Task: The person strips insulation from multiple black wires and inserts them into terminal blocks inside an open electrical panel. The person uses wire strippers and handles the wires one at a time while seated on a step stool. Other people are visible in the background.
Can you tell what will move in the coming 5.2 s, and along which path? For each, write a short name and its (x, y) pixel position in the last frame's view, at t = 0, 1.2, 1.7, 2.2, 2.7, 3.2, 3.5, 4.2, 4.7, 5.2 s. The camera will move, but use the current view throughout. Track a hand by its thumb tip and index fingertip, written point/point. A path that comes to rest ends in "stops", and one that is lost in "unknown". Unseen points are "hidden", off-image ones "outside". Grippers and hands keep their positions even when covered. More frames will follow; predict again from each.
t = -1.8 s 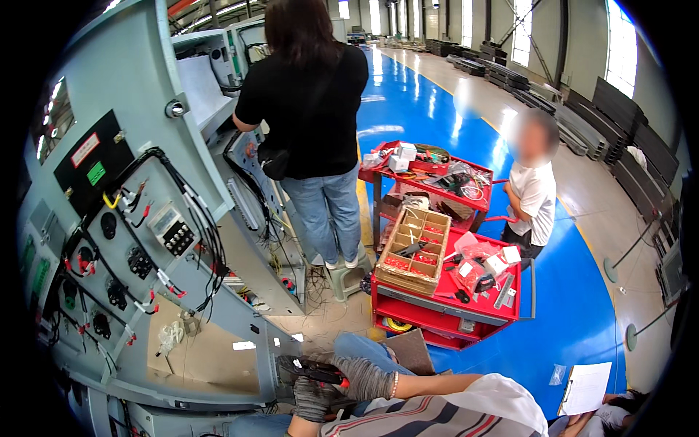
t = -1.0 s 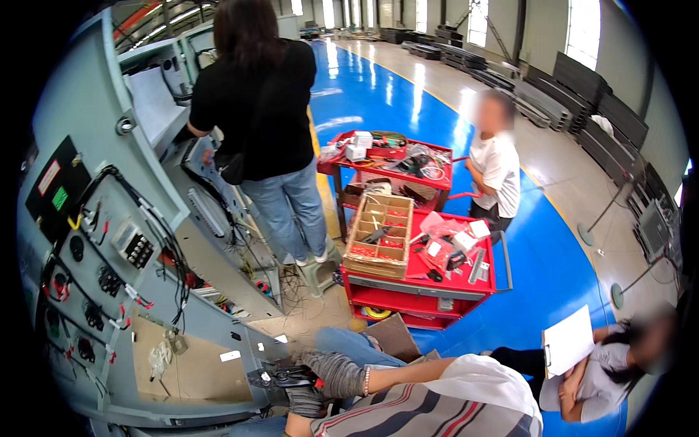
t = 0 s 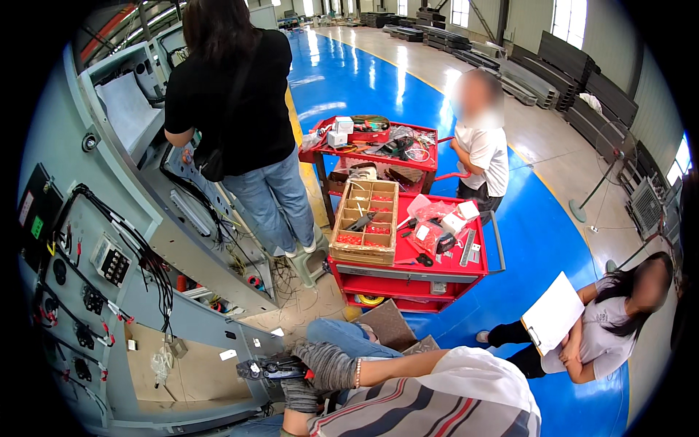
black crimping pliers with red handles: (284, 370) (285, 341) (290, 341) (287, 346) (268, 281) (233, 242) (177, 187) (119, 153) (112, 149) (99, 155)
black wire: hidden hidden (85, 256) (85, 256) (85, 256) (88, 242) (92, 228) stops
small red crimp terminal: hidden hidden hidden hidden (272, 326) (224, 299) (159, 244) (101, 207) (101, 213) (96, 221)
left hand: (297, 359)/(301, 344) (285, 353)/(296, 352) (300, 364)/(314, 364) (297, 370)/(308, 365) (151, 345)/(157, 332) (89, 250)/(82, 245) (95, 240)/(87, 229) stops
right hand: (307, 377)/(295, 353) (302, 361)/(298, 340) (307, 364)/(295, 349) (300, 369)/(289, 342) (274, 320)/(266, 306) (228, 293)/(217, 270) (165, 240)/(158, 213) (102, 202)/(104, 185) (102, 207)/(100, 189) (100, 217)/(93, 196)

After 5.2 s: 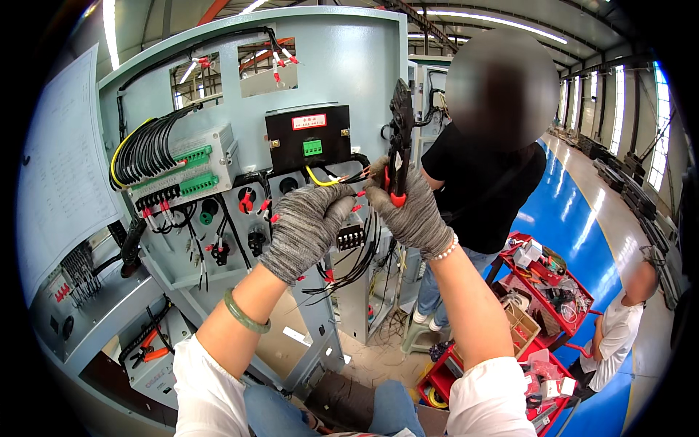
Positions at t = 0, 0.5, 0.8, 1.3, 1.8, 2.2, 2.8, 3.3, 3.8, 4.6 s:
black crimping pliers with red handles: (399, 153) (413, 196) (396, 215) (386, 219) stops
small red crimp terminal: (362, 193) (356, 192) (352, 190) stops
right hand: (366, 193)/(371, 174) (400, 226)/(412, 184) (402, 245)/(410, 198) (393, 249)/(400, 197) (391, 237)/(395, 195) (398, 237)/(396, 202) (404, 248)/(396, 201) (401, 237)/(398, 205) (402, 252)/(392, 208) (398, 248)/(395, 221)

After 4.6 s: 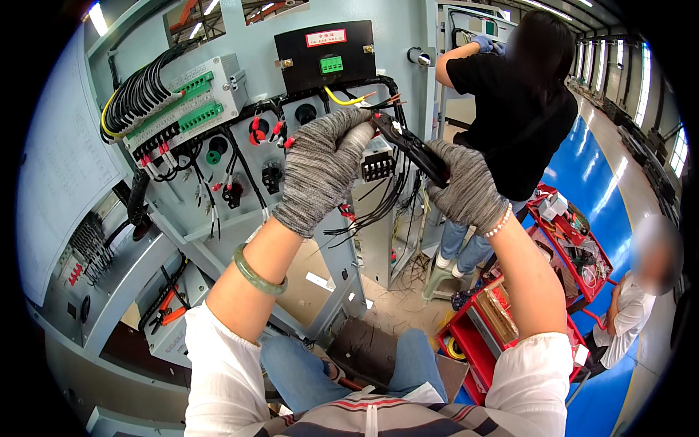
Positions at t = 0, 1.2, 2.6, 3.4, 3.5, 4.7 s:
black crimping pliers with red handles: (416, 151) (408, 357) outside hidden hidden hidden
left hand: (372, 127)/(369, 118) (280, 358)/(303, 353) outside (348, 332)/(366, 322) (342, 331)/(363, 320) (360, 333)/(369, 321)
right hand: (432, 183)/(428, 154) (408, 376)/(400, 356) (345, 364)/(343, 364) (386, 332)/(369, 328) (386, 332)/(367, 329) (357, 346)/(352, 350)

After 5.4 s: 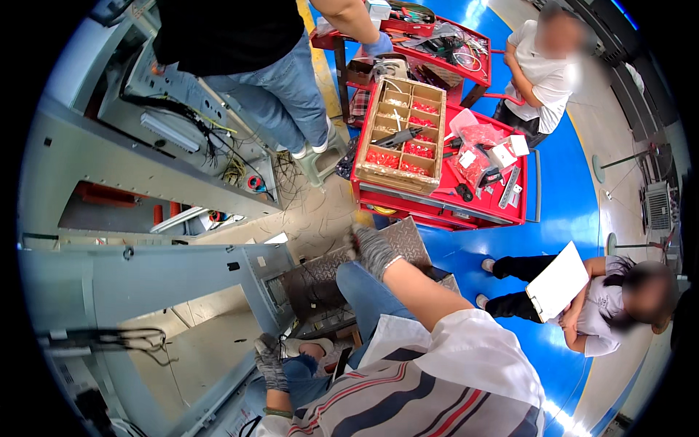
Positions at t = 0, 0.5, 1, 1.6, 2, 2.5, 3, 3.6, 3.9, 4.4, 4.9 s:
red tool cart with gray handle: (442, 164) (442, 164) (444, 158) (441, 160) (444, 159) (443, 159) (444, 154) (447, 147) stops
left hand: (255, 339)/(263, 334) (299, 332)/(307, 332) (310, 341)/(314, 338) (312, 340)/(316, 341) (319, 337)/(321, 343) (341, 323)/(335, 326) (341, 325)/(340, 332) (349, 324)/(350, 332) (346, 329)/(349, 336) (348, 335)/(351, 341) (350, 337)/(354, 342)
right hand: (352, 220)/(347, 231) (455, 125)/(447, 136) (443, 104)/(435, 113) (433, 118)/(428, 124) (438, 237)/(438, 230) (467, 208)/(464, 211) (450, 188)/(447, 193) (443, 165)/(441, 168) (422, 186)/(421, 183) (403, 179)/(403, 176) (394, 172)/(393, 170)

